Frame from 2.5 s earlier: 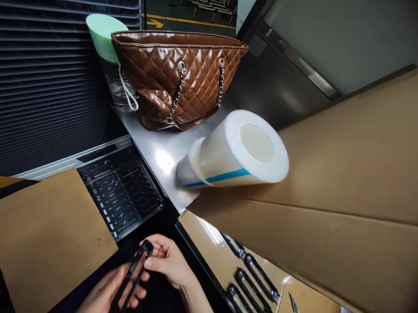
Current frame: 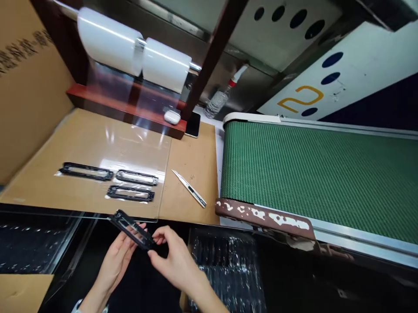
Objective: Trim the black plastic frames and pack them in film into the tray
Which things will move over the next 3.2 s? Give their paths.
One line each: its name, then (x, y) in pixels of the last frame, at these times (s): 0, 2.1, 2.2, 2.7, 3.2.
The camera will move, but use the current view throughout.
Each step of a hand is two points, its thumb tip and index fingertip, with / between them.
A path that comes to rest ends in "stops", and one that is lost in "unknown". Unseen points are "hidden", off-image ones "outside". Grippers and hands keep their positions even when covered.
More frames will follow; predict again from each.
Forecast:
black plastic frame: (133, 230) (235, 264) (231, 256) hidden hidden
black plastic frame: (131, 193) hidden hidden (132, 192) (122, 239)
right hand: (154, 252)/(154, 237) (228, 260)/(229, 258) (225, 254)/(226, 251) (152, 199)/(153, 185) (143, 259)/(150, 241)

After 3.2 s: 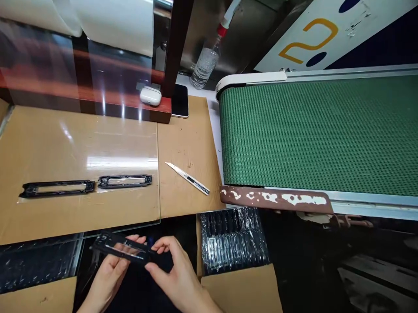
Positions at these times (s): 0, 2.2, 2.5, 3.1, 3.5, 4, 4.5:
long black plastic frame: (57, 188) (57, 188) (50, 190) (44, 186) outside outside outside
right hand: (151, 269)/(154, 249) (144, 300)/(138, 279) (41, 215)/(29, 187) (18, 203)/(15, 181) outside outside outside

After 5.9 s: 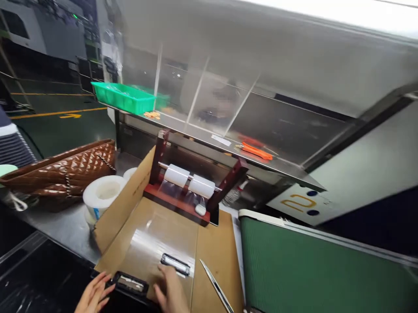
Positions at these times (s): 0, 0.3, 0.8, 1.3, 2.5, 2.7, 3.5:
left hand: (103, 276)/(106, 271) (133, 269)/(131, 264) (175, 266)/(172, 263) (174, 260)/(172, 254) (153, 270)/(157, 258) (154, 270)/(159, 262) (158, 271)/(159, 268)
right hand: (160, 286)/(158, 264) (185, 276)/(183, 258) (187, 274)/(188, 260) (185, 282)/(186, 261) (185, 286)/(186, 271) (183, 287)/(183, 272) (177, 297)/(181, 272)

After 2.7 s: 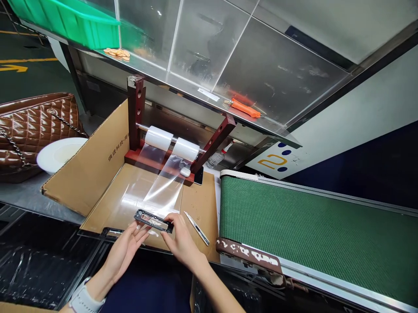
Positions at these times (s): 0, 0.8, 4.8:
right hand: (165, 233)/(164, 222) (160, 240)/(163, 222) unknown

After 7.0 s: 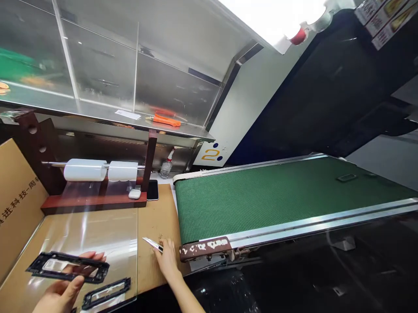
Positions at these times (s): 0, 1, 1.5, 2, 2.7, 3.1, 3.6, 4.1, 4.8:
long black plastic frame: (69, 267) (110, 244) (131, 236) (143, 228) (140, 215) (145, 215) (147, 221) (145, 224) (143, 229)
white utility knife: (154, 244) (168, 239) (188, 248) (197, 243) (202, 210) (194, 225) (195, 230) stops
left hand: (82, 267)/(92, 253) (127, 244)/(120, 232) (150, 237)/(139, 226) (163, 228)/(149, 219) (159, 217)/(146, 209) (162, 215)/(151, 208) (166, 221)/(153, 211) (164, 225)/(155, 217) (165, 228)/(147, 219)
right hand: (158, 249)/(157, 243) (178, 245)/(168, 232) (190, 251)/(173, 244) (187, 237)/(184, 227) (192, 210)/(191, 210) (200, 227)/(191, 216) (200, 234)/(192, 221) stops

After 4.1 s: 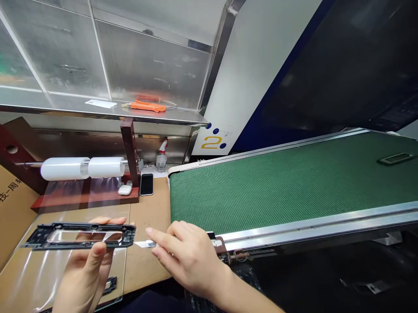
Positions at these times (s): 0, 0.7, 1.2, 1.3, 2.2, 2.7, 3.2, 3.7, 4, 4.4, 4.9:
long black plastic frame: (81, 236) (74, 243) (67, 260) (66, 261) (32, 269) (69, 232) (69, 236) (68, 234) (72, 233) (69, 235) (74, 238)
white utility knife: (149, 244) (147, 245) (150, 240) (146, 241) (140, 239) (98, 269) (107, 245) (83, 249) (84, 251) (88, 255) (75, 283)
left hand: (103, 237)/(110, 222) (97, 244)/(99, 226) (113, 249)/(104, 229) (114, 250)/(104, 231) (91, 249)/(87, 233) (67, 230)/(93, 220) (66, 229)/(86, 224) (63, 232)/(78, 222) (68, 231)/(82, 220) (63, 228)/(83, 220) (67, 234)/(86, 224)
right hand: (154, 250)/(149, 230) (153, 249)/(147, 230) (147, 236)/(140, 230) (142, 235)/(137, 232) (127, 243)/(122, 240) (92, 251)/(89, 239) (79, 250)/(92, 236) (85, 254)/(90, 252) (86, 254)/(90, 256) (91, 254)/(94, 262) (85, 270)/(92, 281)

